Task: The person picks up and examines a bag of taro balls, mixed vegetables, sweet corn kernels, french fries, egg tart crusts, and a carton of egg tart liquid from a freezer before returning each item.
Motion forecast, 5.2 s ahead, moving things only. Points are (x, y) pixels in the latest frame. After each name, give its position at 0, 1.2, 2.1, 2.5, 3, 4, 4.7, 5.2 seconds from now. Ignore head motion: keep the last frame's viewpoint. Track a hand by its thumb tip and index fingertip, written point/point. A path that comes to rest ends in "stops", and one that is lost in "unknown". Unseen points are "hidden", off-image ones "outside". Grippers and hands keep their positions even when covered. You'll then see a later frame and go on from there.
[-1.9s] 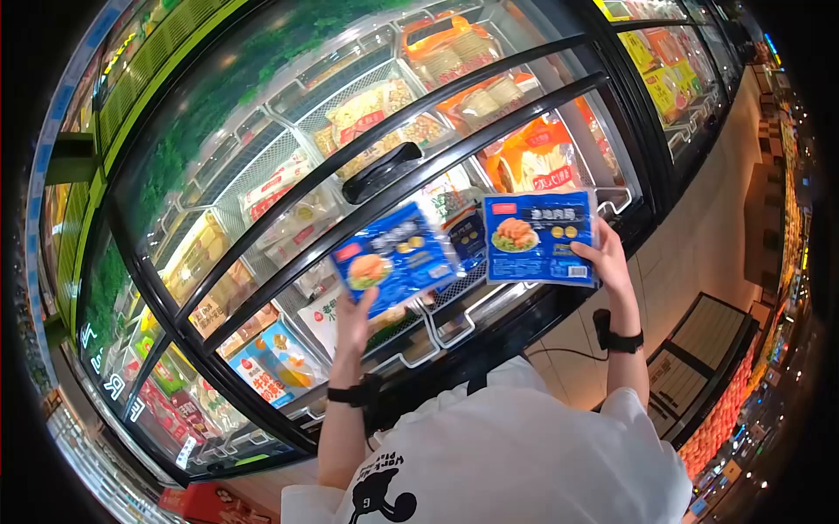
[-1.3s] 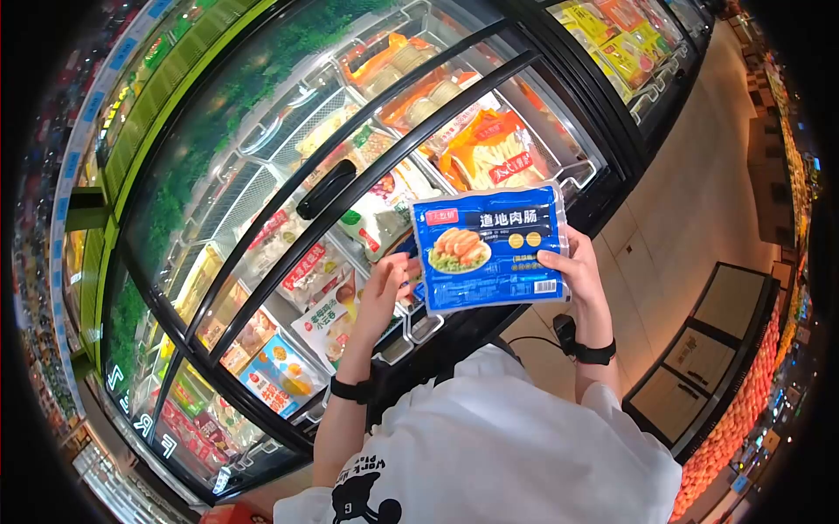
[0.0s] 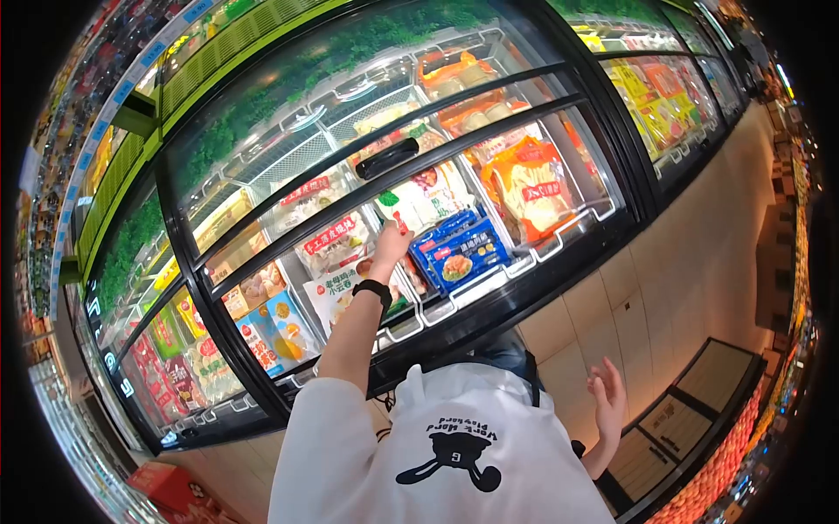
pale green taro balls bag: (426, 200) (506, 305) (453, 376) (471, 339) (512, 292) (638, 365) (612, 315) (614, 320)
left hand: (413, 239)/(403, 238) (465, 322)/(456, 302) (451, 394)/(430, 365) (444, 348)/(429, 319) (443, 300)/(454, 286) (542, 409)/(556, 398) (545, 381)/(539, 367) (550, 388)/(547, 366)
right hand: (597, 380)/(605, 360) (533, 292)/(503, 242) (501, 348)/(492, 306) (516, 317)/(508, 276) (568, 275)/(561, 246) unknown

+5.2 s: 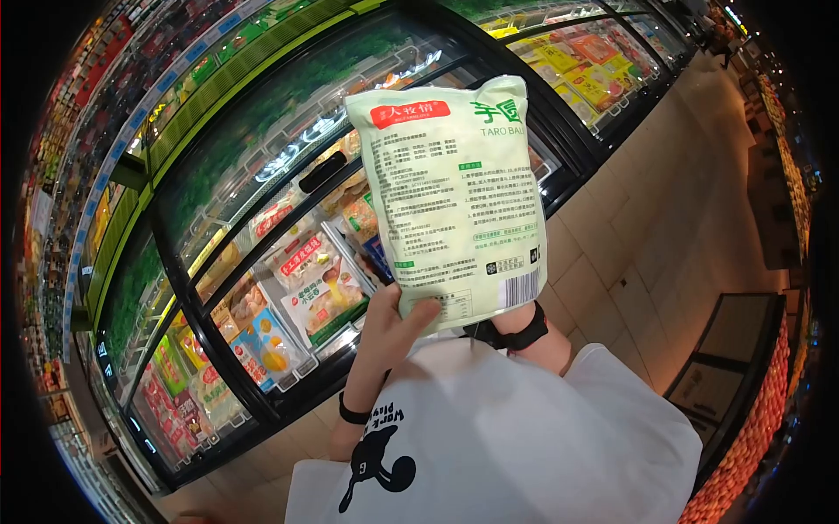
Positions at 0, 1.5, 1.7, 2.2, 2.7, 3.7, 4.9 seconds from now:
pale green taro balls bag: (452, 207) (366, 250) (333, 279) (330, 297) (319, 271) (308, 261) (308, 261)
mixed vegetables bag: (359, 207) (359, 207) (359, 207) (359, 207) (376, 207) (354, 216) (354, 231)
left hand: (434, 301)/(437, 287) (345, 253)/(351, 241) (304, 280)/(315, 270) (306, 299)/(307, 296) (316, 291)/(297, 273) (335, 276)/(316, 262) (303, 255)/(319, 240)

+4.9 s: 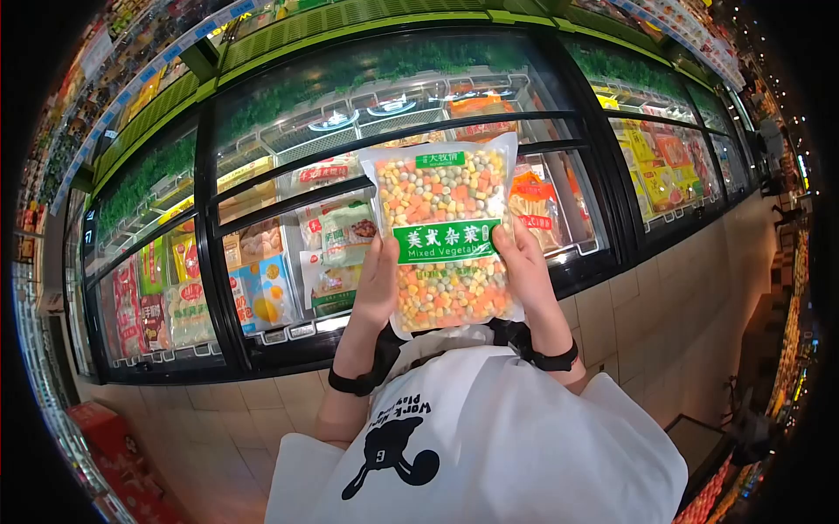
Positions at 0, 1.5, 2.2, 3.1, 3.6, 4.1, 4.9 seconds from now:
mixed vegetables bag: (446, 237) hidden (515, 225) (447, 311) (415, 351) (441, 228) (380, 261)
left hand: (386, 237)/(401, 227) (472, 282)/(458, 209) (487, 323)/(491, 296) (428, 225)/(433, 199) (402, 312)/(414, 314) (369, 282)/(383, 259) (367, 302)/(357, 273)

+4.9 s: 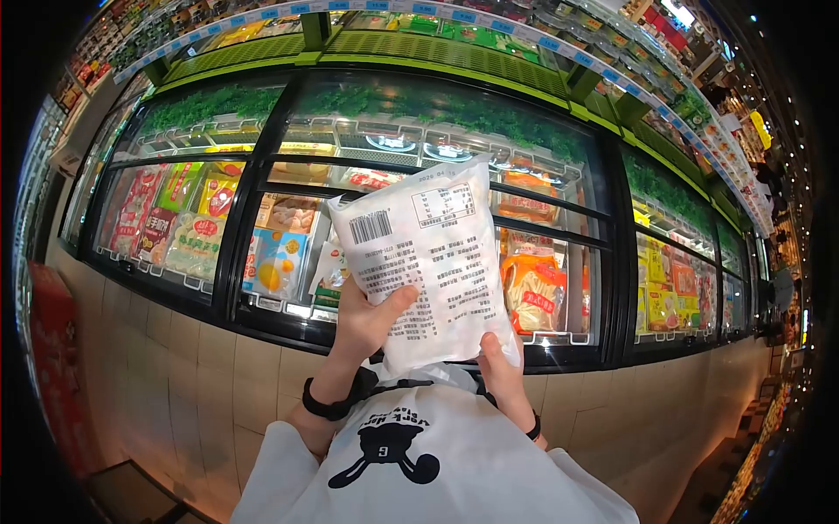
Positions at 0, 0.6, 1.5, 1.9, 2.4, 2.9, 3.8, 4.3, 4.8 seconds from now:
mixed vegetables bag: (426, 266) (434, 272) (462, 291) (469, 289) (445, 254) (456, 248) (369, 255) (363, 240) (363, 240)
left hand: (412, 288)/(411, 264) (369, 260)/(402, 259) (380, 284)/(389, 267) (425, 347)/(429, 312) (402, 331)/(405, 285) (430, 313)/(422, 259) (360, 252)/(345, 226) (387, 251)/(381, 230) (387, 246)/(375, 235)
right hand: (489, 334)/(480, 305) (491, 342)/(484, 307) (583, 272)/(567, 237) (540, 217)/(554, 189) (475, 314)/(477, 266) (450, 328)/(460, 286) (486, 252)/(483, 249) (459, 268)/(461, 264) (460, 266)/(460, 265)

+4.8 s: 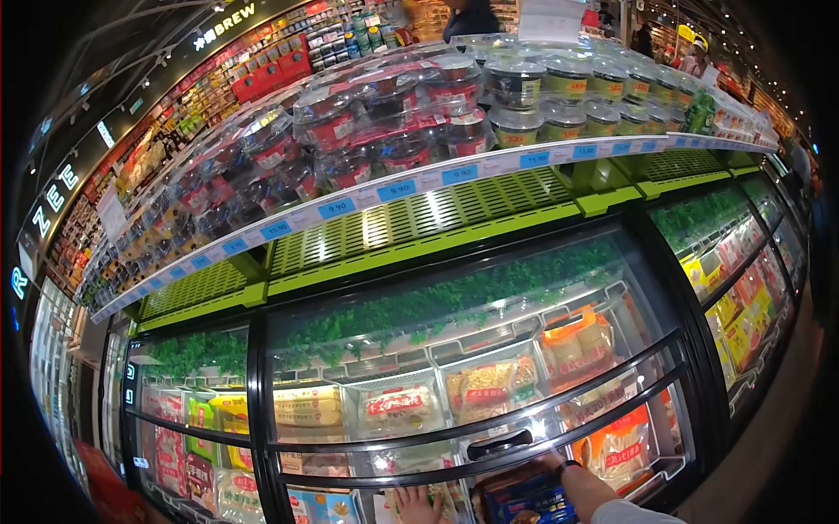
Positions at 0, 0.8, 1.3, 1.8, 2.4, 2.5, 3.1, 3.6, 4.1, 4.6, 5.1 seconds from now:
mixed vegetables bag: (505, 452) (502, 513) outside outside outside outside outside outside outside outside outside
left hand: (439, 498)/(422, 487) (452, 502)/(464, 500) outside outside outside outside outside outside unknown
right hand: (526, 456)/(526, 448) (539, 519)/(542, 521) outside outside unknown

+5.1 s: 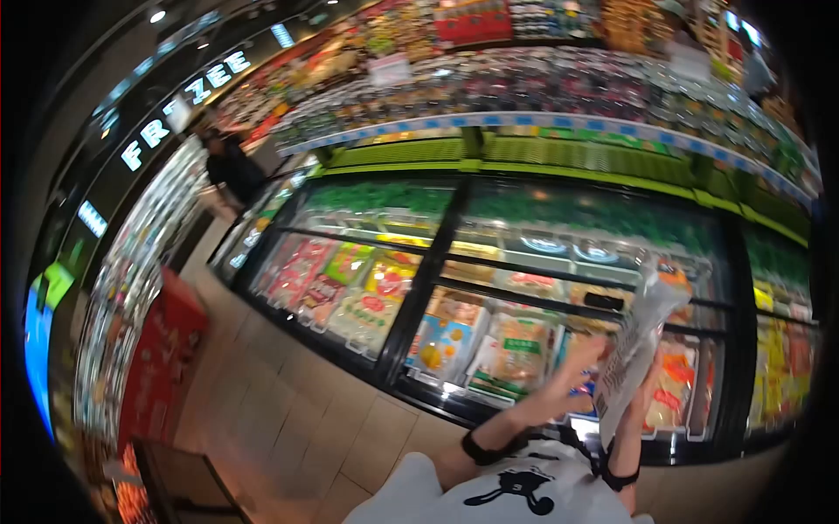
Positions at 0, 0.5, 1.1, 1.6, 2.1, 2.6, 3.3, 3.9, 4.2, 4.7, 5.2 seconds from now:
pale green taro balls bag: hidden hidden (546, 292) (546, 292) (546, 292) (546, 292) (539, 317) (596, 314) (602, 324) (630, 327) hidden
mixed vegetables bag: (519, 348) (519, 348) (519, 348) (524, 348) (530, 357) (583, 361) (617, 320) (600, 307) (600, 307) (600, 307) hidden
mixed vegetables bag: (637, 343) (507, 347) (573, 358) (585, 359) (585, 359) hidden hidden hidden (625, 340) hidden hidden
sweet corn kernels bag: hidden hidden (597, 291) (597, 291) (597, 291) (597, 291) (597, 291) (624, 330) (661, 370) (639, 360) (631, 351)
left hand: (591, 402)/(593, 339) (496, 351)/(508, 350) (570, 356)/(574, 355) (512, 350)/(500, 341) (520, 340)/(504, 336) (587, 367)/(589, 369) (513, 335)/(512, 336) (571, 330)/(575, 336) (588, 349)/(590, 353) (610, 343)/(616, 364) (622, 338)/(620, 323)
right hand: (634, 383)/(642, 344) (640, 393)/(631, 405) (594, 356)/(586, 357) (601, 347)/(599, 351) (597, 358)/(602, 348) (613, 345)/(613, 344) (602, 330)/(604, 331) (628, 342)/(632, 354) (651, 402)/(659, 415) (649, 381)/(657, 391) (646, 396)/(643, 390)

